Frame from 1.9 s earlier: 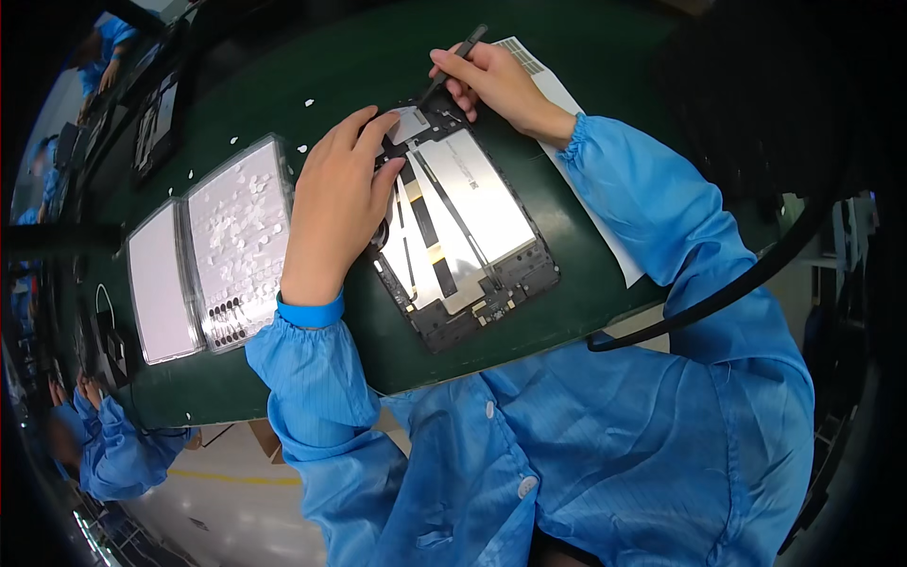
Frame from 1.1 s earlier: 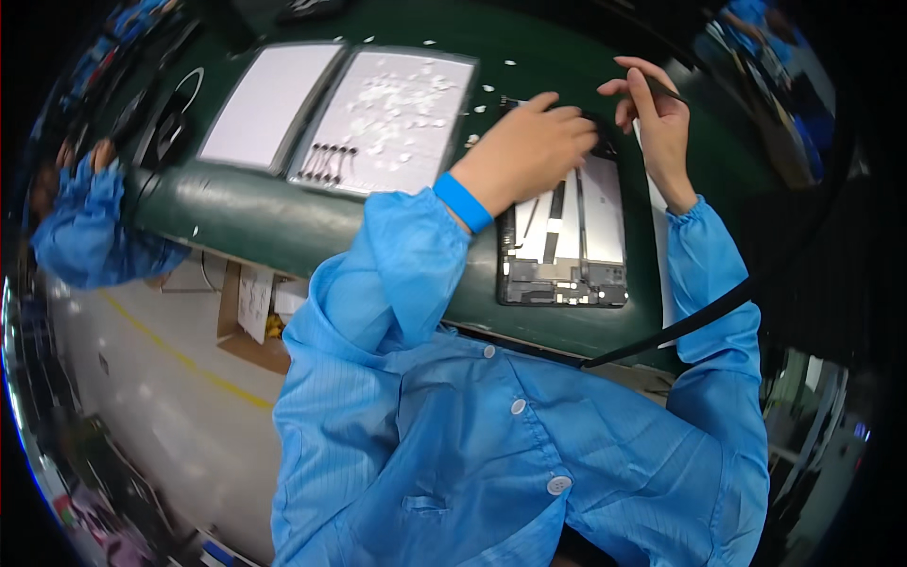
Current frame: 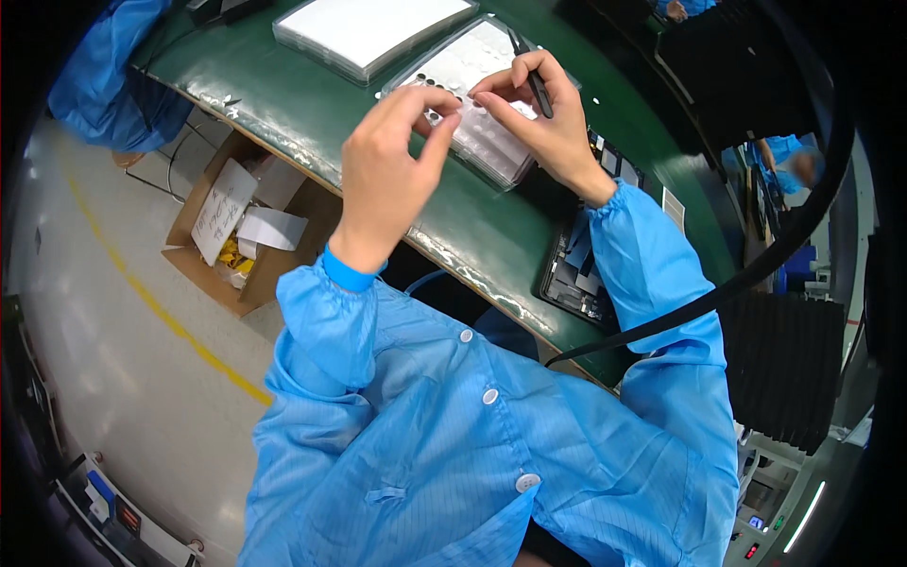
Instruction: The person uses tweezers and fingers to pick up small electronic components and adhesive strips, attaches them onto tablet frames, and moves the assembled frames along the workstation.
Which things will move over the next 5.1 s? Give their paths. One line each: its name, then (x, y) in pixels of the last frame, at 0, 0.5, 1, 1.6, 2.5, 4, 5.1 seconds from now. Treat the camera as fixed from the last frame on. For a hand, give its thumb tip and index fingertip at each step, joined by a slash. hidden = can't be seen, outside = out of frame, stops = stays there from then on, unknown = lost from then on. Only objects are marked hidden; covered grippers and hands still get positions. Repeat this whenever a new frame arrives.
black tweezers: (531, 72) (442, 112) (536, 76) (523, 81) (713, 185) (637, 194) (724, 170)
tablet frame on black tray: (584, 255) (584, 255) (584, 255) (584, 255) (584, 255) (584, 255) (693, 124)
small wired coin motor: (465, 99) (466, 96) (468, 93) (462, 104) (686, 157) (623, 196) hidden
left hand: (453, 120)/(452, 105) (400, 80)/(404, 68) (462, 102)/(459, 88) (452, 116)/(451, 107) (681, 151)/(680, 147) (624, 201)/(625, 192) (614, 150)/(611, 130)
right hand: (484, 100)/(505, 90) (474, 136)/(456, 131) (487, 91)/(511, 78) (476, 98)/(497, 83) (699, 169)/(695, 166) (624, 194)/(637, 186) (710, 158)/(716, 157)

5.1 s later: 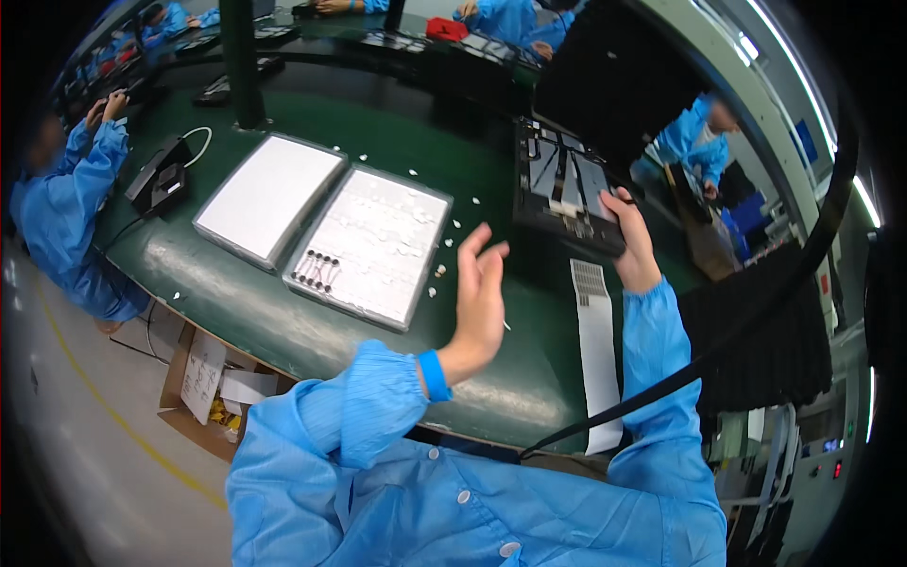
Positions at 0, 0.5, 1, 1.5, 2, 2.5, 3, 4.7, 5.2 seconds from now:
black tweezers: (624, 198) hidden hidden hidden hidden hidden (632, 243) (631, 290) (558, 227)
tablet frame on black tray: (567, 181) (446, 127) (419, 106) stops
tablet frame on black tray: hidden hidden hidden hidden (494, 22) (556, 312) (528, 315) (536, 336) (524, 336)
tablet frame on black tray: hidden hidden hidden hidden hidden (568, 365) (531, 361) hidden hidden
left hand: (496, 249)/(494, 226) (552, 312)/(559, 312) (558, 327)/(563, 333) (562, 330)/(564, 338) (556, 318)/(562, 328) (485, 271)/(537, 290) (422, 283)/(446, 291) (580, 280)/(582, 269) (502, 269)/(506, 239)
right hand: (605, 196)/(613, 189) (480, 129)/(500, 122) (479, 82)/(485, 42) (487, 79)/(485, 51) (530, 50)/(544, 27) (665, 293)/(674, 231) (605, 280)/(614, 241) (625, 285)/(611, 283) (549, 222)/(540, 230)

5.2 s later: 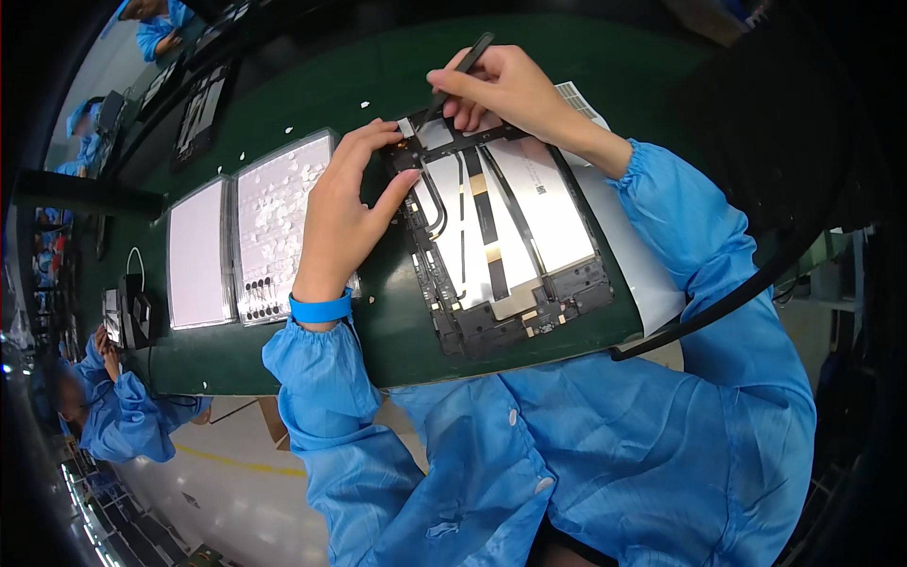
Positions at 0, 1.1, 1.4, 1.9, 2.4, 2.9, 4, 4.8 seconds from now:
black tweezers: (456, 77) (592, 105) (598, 111) (598, 108) (601, 98) (519, 67) (558, 23) (282, 215)
tablet frame on black tray: (496, 227) (482, 239) (482, 239) (482, 239) (482, 239) (505, 228) (492, 238) (492, 238)
left hand: (416, 173)/(398, 138) (570, 158)/(566, 144) (569, 156)/(560, 155) (565, 153)/(564, 152) (554, 151)/(555, 145) (457, 130)/(459, 110) (487, 141)/(506, 104) (260, 346)/(318, 350)
right hand: (434, 81)/(441, 92) (587, 105)/(577, 106) (586, 108)/(578, 112) (589, 103)/(579, 111) (600, 93)/(586, 97) (503, 51)/(503, 72) (531, 27)/(520, 20) (308, 239)/(281, 243)

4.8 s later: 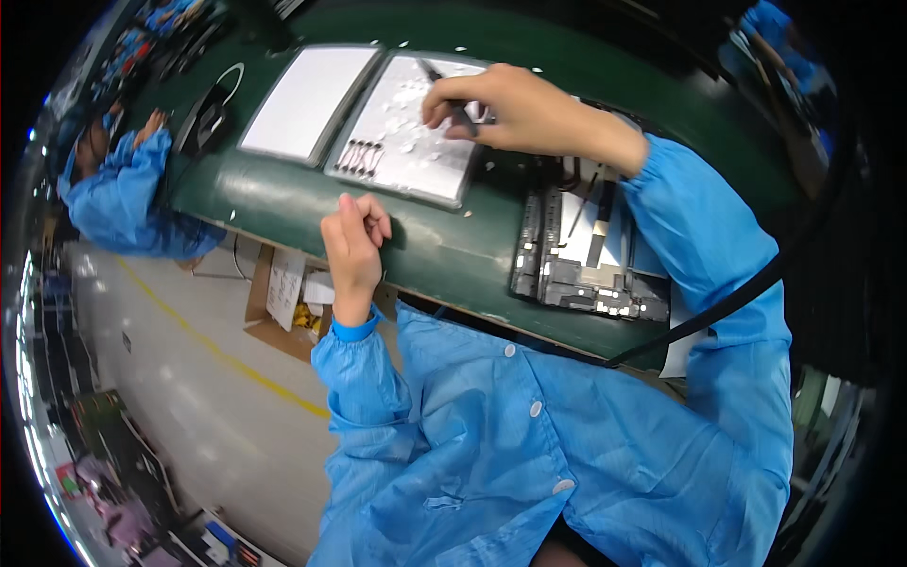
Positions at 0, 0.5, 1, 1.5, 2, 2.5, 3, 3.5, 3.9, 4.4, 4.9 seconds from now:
black tweezers: (448, 96) (388, 114) (383, 106) (393, 87) (395, 88) (415, 40) (686, 62) (671, 137) (663, 145) (656, 138) (691, 206)
tablet frame on black tray: (592, 234) (592, 234) (592, 234) (592, 234) (592, 234) (592, 234) (592, 234) (592, 234) (592, 234) (592, 234) (603, 206)
small wired coin motor: (376, 159) (376, 159) (377, 155) (385, 143) (388, 144) (398, 84) (650, 52) (655, 147) (648, 155) (636, 150) hidden
left hand: (342, 191)/(382, 234) (340, 176)/(381, 194) (341, 167)/(344, 161) (377, 159)/(369, 155) (381, 159)/(377, 154) (391, 96)/(381, 85) (627, 51)/(622, 34) (652, 152)/(647, 140) (649, 158)/(639, 149) (634, 153)/(626, 144) (580, 157)/(548, 93)
right hand: (454, 130)/(430, 116) (400, 144)/(388, 135) (388, 150)/(385, 131) (378, 122)/(377, 106) (380, 119)/(376, 106) (391, 69)/(396, 52) (656, 50)/(652, 50) (647, 143)/(655, 124) (639, 152)/(647, 128) (632, 150)/(639, 131) (655, 221)/(675, 207)

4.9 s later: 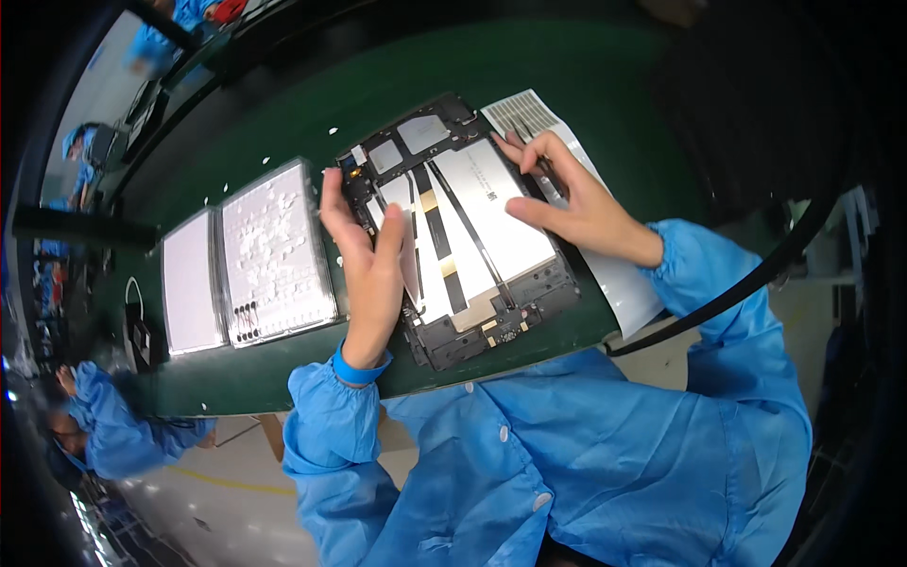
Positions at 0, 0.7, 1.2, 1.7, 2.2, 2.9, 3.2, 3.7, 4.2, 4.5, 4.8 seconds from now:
black tweezers: (541, 160) (584, 105) (605, 78) (560, 121) (579, 95) (420, 121) (443, 84) (577, 118) (615, 109) (626, 101) (637, 95)
tablet frame on black tray: (456, 227) (345, 51) (261, 95) stops
white sheet of adhesive strips: (588, 206) (588, 206) (588, 206) (588, 206) (588, 206) (588, 206) (588, 206) (581, 205) (573, 202) (571, 109) (596, 109)
left hand: (397, 210)/(338, 168) (380, 190)/(369, 152) (487, 221)/(498, 204) (530, 191)/(533, 167) (477, 189)/(480, 138) (382, 206)/(373, 176) (384, 197)/(388, 179) (441, 178)/(448, 150) (552, 119)/(513, 77) (578, 74)/(568, 52) (590, 79)/(592, 53)
right hand: (514, 205)/(525, 175) (382, 19)/(398, 3) (580, 71)/(572, 83) (550, 122)/(544, 124) (574, 87)/(559, 96) (403, 121)/(410, 132) (416, 96)/(411, 95) (558, 143)/(545, 106) (580, 103)/(587, 87) (621, 100)/(596, 90) (621, 99)/(612, 83)

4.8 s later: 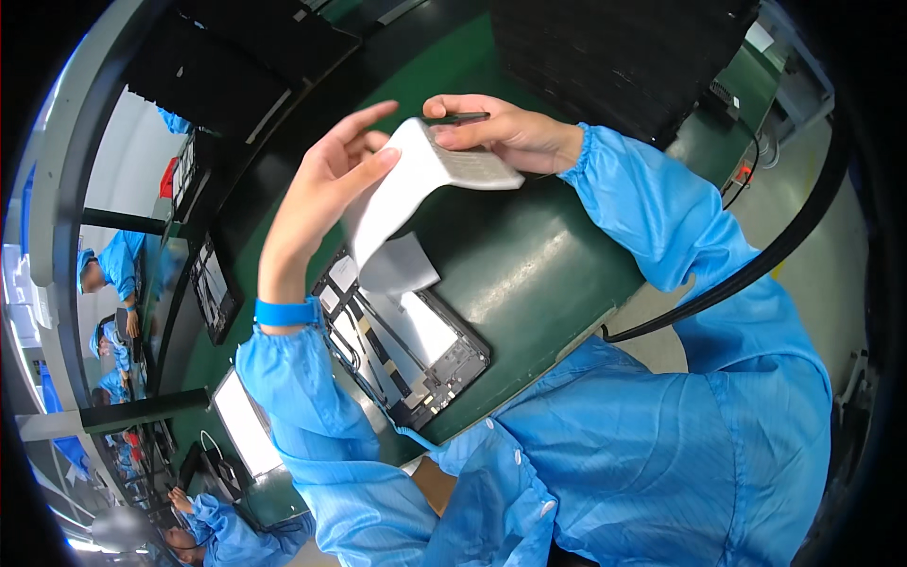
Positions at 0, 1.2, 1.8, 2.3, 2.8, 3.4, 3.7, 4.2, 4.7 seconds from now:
black tweezers: (456, 118) (488, 136) (496, 86) (508, 153) (503, 132) (510, 145) (503, 149) (491, 125) (353, 194)
white sheet of adhesive strips: (397, 191) (468, 254) (397, 198) (425, 197) (438, 203) (435, 203) (435, 202) (467, 205) (465, 227)
small gray adhesive strip: hidden hidden hidden hidden hidden (485, 202) (485, 202) (464, 157) (349, 246)
left hand: (394, 153)/(398, 112) (398, 186)/(407, 192) (371, 163)/(368, 138) (367, 212)/(385, 184) (484, 273)/(495, 235) (483, 271)/(496, 231) (485, 272)/(496, 231) (533, 293)/(543, 246) (339, 293)/(337, 279)
right hand: (439, 139)/(432, 124) (436, 174)/(458, 149) (444, 110)/(465, 96) (482, 190)/(492, 168) (489, 143)/(472, 143) (498, 150)/(498, 156) (491, 161)/(491, 166) (488, 110)/(478, 123) (340, 204)/(355, 209)

